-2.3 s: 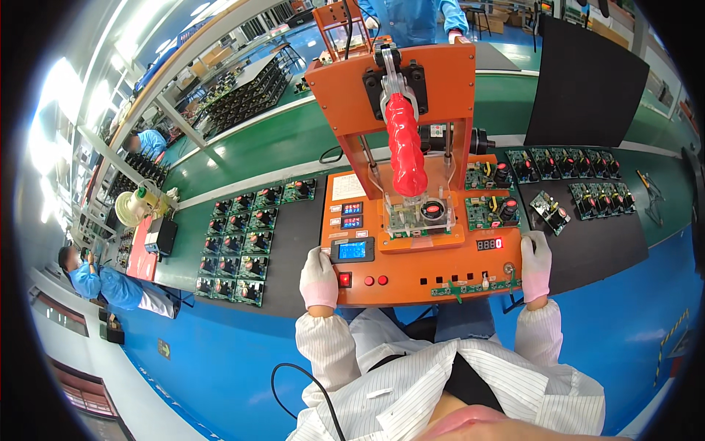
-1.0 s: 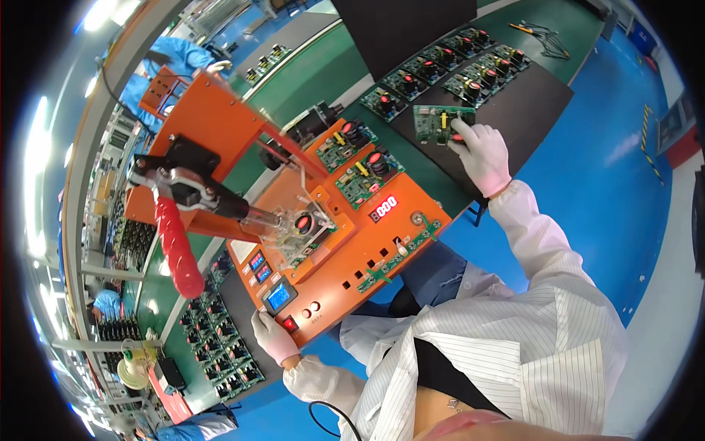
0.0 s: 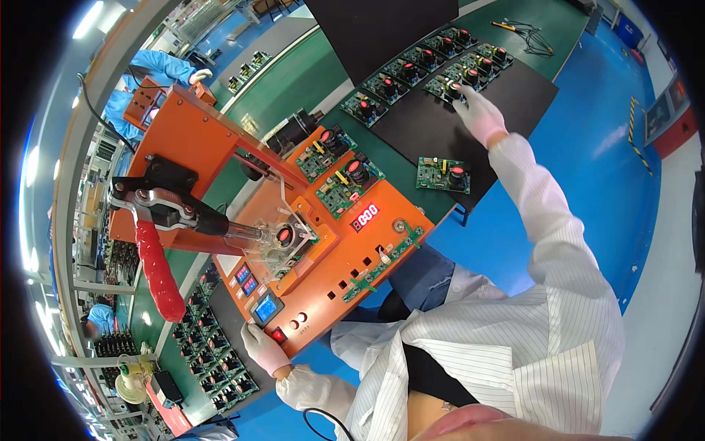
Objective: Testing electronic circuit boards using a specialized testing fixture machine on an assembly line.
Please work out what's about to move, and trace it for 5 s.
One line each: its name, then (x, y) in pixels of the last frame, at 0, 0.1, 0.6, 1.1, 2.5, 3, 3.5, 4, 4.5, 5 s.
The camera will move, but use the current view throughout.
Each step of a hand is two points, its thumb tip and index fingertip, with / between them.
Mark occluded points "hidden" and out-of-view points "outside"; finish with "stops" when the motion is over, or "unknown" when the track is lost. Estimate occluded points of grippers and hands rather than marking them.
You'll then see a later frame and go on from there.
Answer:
green circuit board: (445, 89) (444, 89) (442, 110) (420, 137) stops
green circuit board: (465, 75) (465, 75) (465, 75) (465, 75) (463, 122) (461, 134) stops
right hand: (456, 101)/(461, 92) (451, 90)/(458, 81) (458, 134)/(457, 113) (436, 135)/(437, 123) (473, 116)/(482, 111) (416, 170)/(407, 169) (418, 171)/(409, 171) stops

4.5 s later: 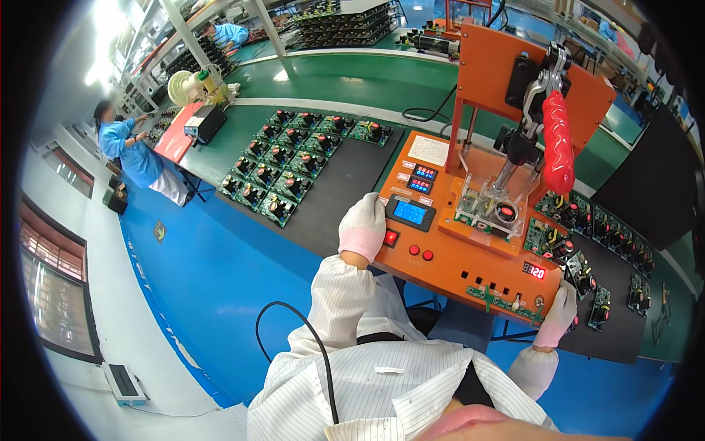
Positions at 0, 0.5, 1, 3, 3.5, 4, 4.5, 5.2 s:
right hand: (565, 290)/(559, 282) (565, 290)/(559, 283) (565, 289)/(559, 284) (554, 163)/(558, 126) (561, 173)/(550, 132) (562, 165)/(556, 121) (558, 167)/(553, 129) (555, 169)/(552, 134)

